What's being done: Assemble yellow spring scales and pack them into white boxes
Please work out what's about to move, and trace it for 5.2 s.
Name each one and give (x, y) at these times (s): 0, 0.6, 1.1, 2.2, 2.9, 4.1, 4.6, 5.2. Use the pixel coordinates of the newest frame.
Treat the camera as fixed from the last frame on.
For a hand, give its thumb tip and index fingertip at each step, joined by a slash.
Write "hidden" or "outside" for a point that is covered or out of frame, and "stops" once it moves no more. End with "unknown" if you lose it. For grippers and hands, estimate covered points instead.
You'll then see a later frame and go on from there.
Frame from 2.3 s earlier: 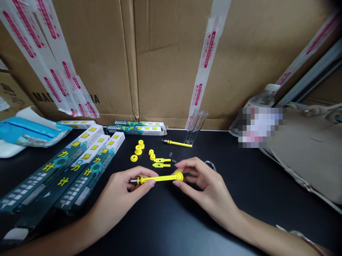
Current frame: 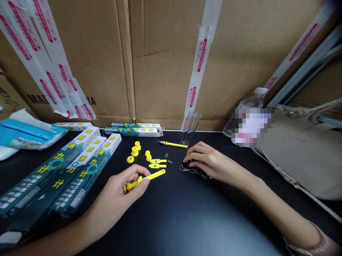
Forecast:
yellow rod with metal spring: (145, 179) (146, 181) (145, 177) (147, 184) (152, 186) (148, 189) (148, 187) (150, 186)
metal wire hook: (190, 163) (188, 159) (167, 178) (163, 187) (166, 187) (159, 190) stops
left hand: (149, 178)/(148, 182) (153, 180)/(147, 184) (149, 177)/(149, 185) (150, 185)/(157, 187) (144, 185)/(158, 191) (152, 193)/(157, 192) (149, 189)/(157, 184) (154, 184)/(156, 168)
right hand: (190, 161)/(183, 164) (192, 157)/(190, 163) (169, 179)/(168, 177) (165, 185)/(177, 182) (167, 180)/(176, 180) (157, 194)/(154, 178) (157, 196)/(167, 185) (158, 194)/(165, 186)

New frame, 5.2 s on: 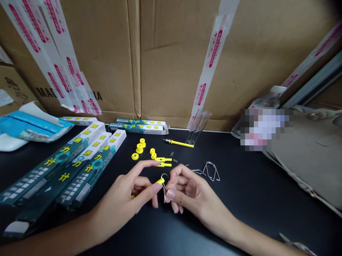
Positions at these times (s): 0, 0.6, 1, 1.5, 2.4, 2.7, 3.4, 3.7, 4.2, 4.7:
yellow rod with metal spring: (155, 185) (142, 217) (146, 196) (138, 214) (159, 189) (159, 189) (158, 190) (160, 191) (159, 193) (159, 194)
round yellow cap: hidden (136, 225) (136, 221) (137, 217) hidden hidden hidden (135, 227) (134, 229) hidden
metal wire hook: (165, 188) (169, 196) (164, 186) (162, 185) stops
left hand: (160, 183)/(161, 167) (168, 198)/(163, 194) (164, 192)/(160, 193) (162, 187)/(157, 193) (166, 190)/(154, 199) (167, 191)/(155, 197) (169, 194)/(156, 196) (173, 195)/(158, 195) (174, 196)/(158, 196) (172, 200)/(158, 198)
right hand: (165, 195)/(171, 186) (167, 194)/(174, 187) (164, 190)/(168, 184) (172, 193)/(166, 187) (172, 192)/(177, 207) (172, 190)/(177, 207) (171, 193)/(176, 210) stops

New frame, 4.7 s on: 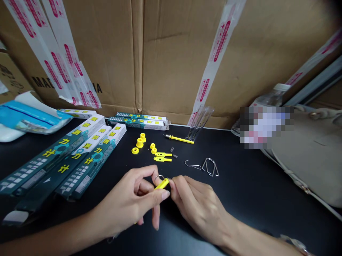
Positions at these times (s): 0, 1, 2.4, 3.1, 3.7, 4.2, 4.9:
yellow rod with metal spring: (160, 187) (161, 196) (151, 189) (151, 164) (145, 157) (149, 171) (143, 173)
round yellow cap: hidden hidden (132, 210) (137, 167) (134, 151) (143, 157) (144, 155)
metal wire hook: (162, 178) (161, 181) (170, 174) (176, 160) (172, 172) (164, 197) (149, 204)
left hand: (172, 193)/(158, 191) (174, 200)/(167, 201) (166, 182)/(161, 187) (151, 171)/(148, 149) (142, 153)/(140, 144) (153, 157)/(151, 152) (155, 157)/(150, 151)
right hand: (172, 186)/(174, 202) (163, 184)/(155, 176) (176, 167)/(172, 172) (183, 159)/(183, 169) (172, 168)/(167, 177) (164, 188)/(156, 190) (162, 207)/(158, 208)

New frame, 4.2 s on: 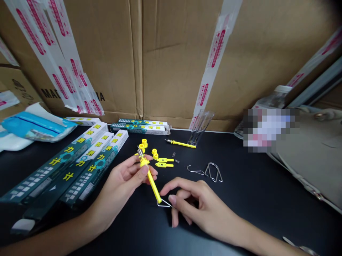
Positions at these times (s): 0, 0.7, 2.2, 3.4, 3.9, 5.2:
yellow rod with metal spring: (150, 178) (145, 180) (143, 188) (150, 180) (154, 180) (147, 184)
round yellow cap: (144, 164) (145, 161) (139, 192) hidden hidden hidden
metal wire hook: (166, 205) (150, 212) (100, 250) (95, 255) outside hidden
flat yellow slotted piece: (164, 165) (164, 165) (172, 169) (166, 179) (165, 179) (175, 179)
left hand: (154, 164)/(153, 158) (156, 164)/(151, 157) (162, 178)/(165, 177) (158, 177)/(154, 191) (157, 178)/(143, 201) (157, 183)/(158, 190)
right hand: (166, 195)/(158, 197) (164, 215)/(160, 216) (177, 171)/(175, 173) (173, 185)/(162, 179) (172, 185)/(162, 178) (171, 181)/(171, 183)

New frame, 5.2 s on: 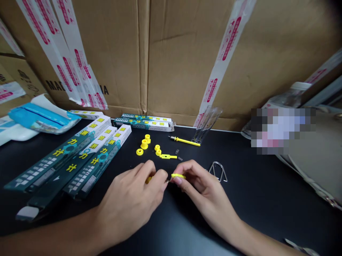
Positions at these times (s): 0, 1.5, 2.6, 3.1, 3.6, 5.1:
yellow rod with metal spring: (149, 179) (139, 174) (139, 175) (152, 187) (149, 191) (156, 187)
metal wire hook: hidden (123, 171) (120, 178) (116, 186) (109, 192) (128, 171)
flat yellow slotted piece: (178, 176) (184, 194) (188, 192) (189, 183) (182, 188) (188, 186)
left hand: (160, 180)/(160, 186) (163, 191)/(160, 202) (162, 190)/(166, 200) (158, 187)/(165, 184) (160, 190)/(164, 191) (172, 190)/(170, 186)
right hand: (175, 178)/(174, 180) (178, 196)/(172, 196) (176, 195)/(173, 196) (182, 187)/(179, 185) (180, 190)/(175, 193) (180, 186)/(174, 186)

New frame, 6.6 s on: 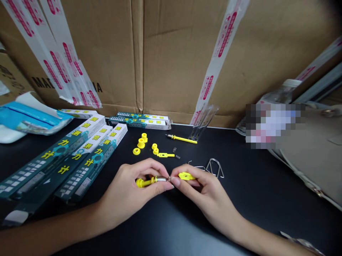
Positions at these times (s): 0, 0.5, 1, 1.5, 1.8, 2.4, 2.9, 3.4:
flat yellow slotted piece: (186, 176) (186, 175) (186, 176) (186, 175) (185, 175) (184, 177) (184, 177) (179, 182)
left hand: (172, 183)/(168, 181) (172, 183)/(168, 182) (172, 185)/(168, 178) (169, 181)/(170, 182) (168, 182)/(168, 179) (165, 181)/(163, 180) stops
right hand: (171, 179)/(168, 185) (172, 176)/(169, 182) (171, 178)/(168, 182) (170, 175)/(165, 183) (169, 177)/(163, 183) (168, 179)/(162, 184) (169, 180)/(163, 179) (177, 185)/(172, 166)

